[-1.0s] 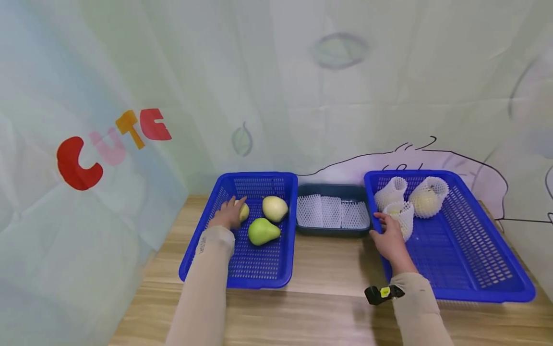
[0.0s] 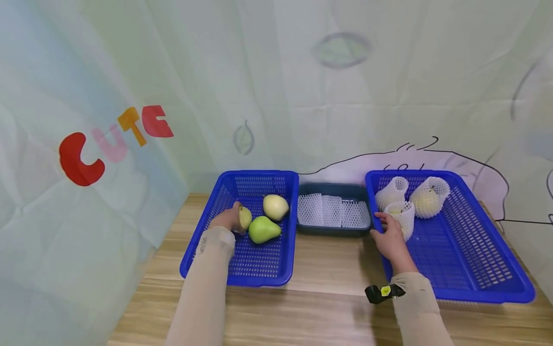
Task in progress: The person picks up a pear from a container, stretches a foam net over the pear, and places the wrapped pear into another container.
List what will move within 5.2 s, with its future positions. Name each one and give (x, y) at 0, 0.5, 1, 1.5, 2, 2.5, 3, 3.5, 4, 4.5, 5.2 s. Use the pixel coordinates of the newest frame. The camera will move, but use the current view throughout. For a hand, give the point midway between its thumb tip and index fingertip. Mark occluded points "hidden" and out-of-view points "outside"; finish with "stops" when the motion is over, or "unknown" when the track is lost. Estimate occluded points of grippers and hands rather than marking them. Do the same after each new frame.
pale yellow pear: (243, 218) (241, 202) (256, 189) (277, 193) (298, 198) (315, 204) (324, 211) (335, 222) (337, 234) (338, 245) (339, 249)
left hand: (232, 216) (232, 201) (248, 188) (268, 190) (289, 196) (306, 202) (316, 208) (326, 219) (327, 232) (328, 244) (329, 249)

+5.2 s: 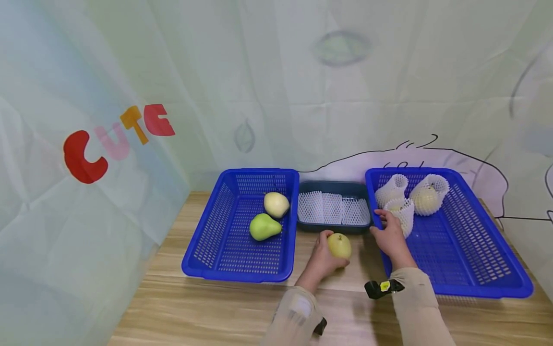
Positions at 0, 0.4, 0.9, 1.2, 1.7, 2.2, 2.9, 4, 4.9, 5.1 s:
white foam net sleeve: (356, 211) (356, 211) (356, 211) (356, 211) (356, 211) (356, 211) (346, 215) (334, 192) (322, 204) (323, 210)
left hand: (329, 246) (328, 239) (292, 229) (284, 235) (284, 235) (284, 236) (284, 236) (288, 230) (315, 218) (311, 218)
right hand: (363, 219) (363, 219) (363, 219) (363, 218) (340, 207) (345, 214) (346, 213) (341, 182) (316, 225) (320, 222)

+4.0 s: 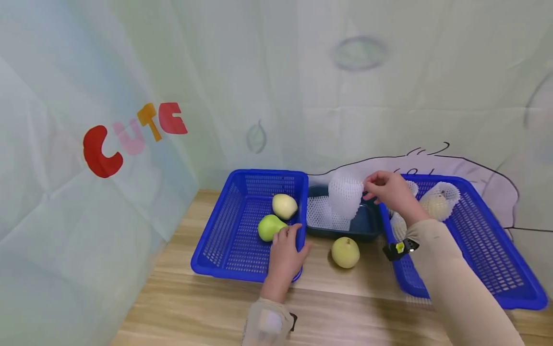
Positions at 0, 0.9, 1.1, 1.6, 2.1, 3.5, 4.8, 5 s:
white foam net sleeve: (346, 195) (335, 206) (336, 212) (337, 210) (341, 208) (348, 242) (346, 250) (346, 251)
left hand: (296, 232) (325, 220) (321, 220) (313, 221) (299, 215) (319, 235) (316, 247) (317, 248)
right hand: (351, 186) (326, 227) (330, 225) (339, 220) (362, 209) (351, 232) (350, 247) (350, 247)

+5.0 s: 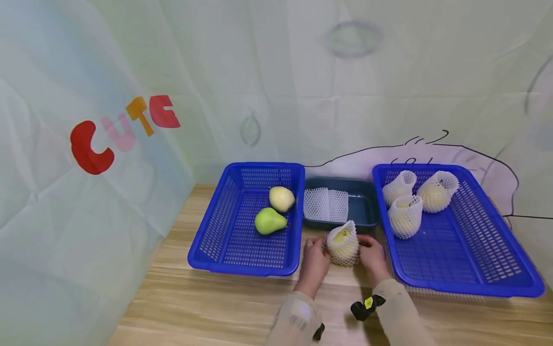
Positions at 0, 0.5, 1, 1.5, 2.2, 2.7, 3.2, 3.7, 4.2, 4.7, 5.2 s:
pale yellow pear: (343, 245) (343, 245) (343, 242) (362, 212) (398, 198) (441, 183) (446, 203) (449, 217) (446, 220) stops
white foam net sleeve: (343, 244) (343, 244) (344, 240) (366, 211) (402, 199) (446, 184) (447, 204) (448, 214) stops
left hand: (315, 241) (317, 241) (317, 241) (321, 217) (291, 227) stops
right hand: (348, 239) (347, 236) (333, 243) (345, 212) (379, 196) (418, 183) unknown

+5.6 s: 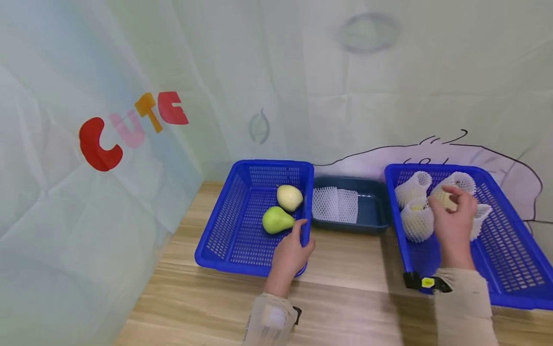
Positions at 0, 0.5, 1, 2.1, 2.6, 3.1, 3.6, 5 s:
pale yellow pear: (289, 198) (289, 198) (289, 198) (290, 199) (287, 184) (298, 173) (313, 185) (347, 228)
right hand: (425, 191) (385, 220) stops

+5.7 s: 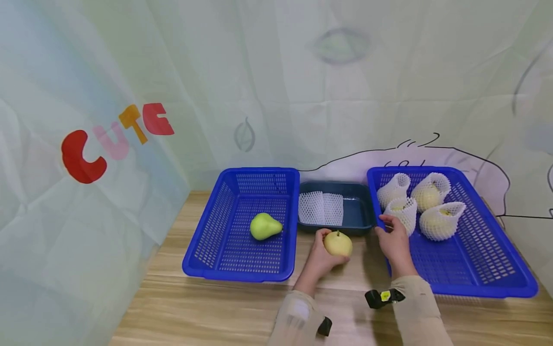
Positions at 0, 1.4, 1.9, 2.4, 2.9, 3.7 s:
white foam net sleeve: (333, 209) (333, 209) (333, 209) (334, 210) (334, 194) (339, 209)
left hand: (328, 244) (289, 235) (284, 236) (284, 237) (284, 237) (315, 220)
right hand: (368, 221) (367, 222) (339, 169) (326, 202) (331, 183) (333, 201)

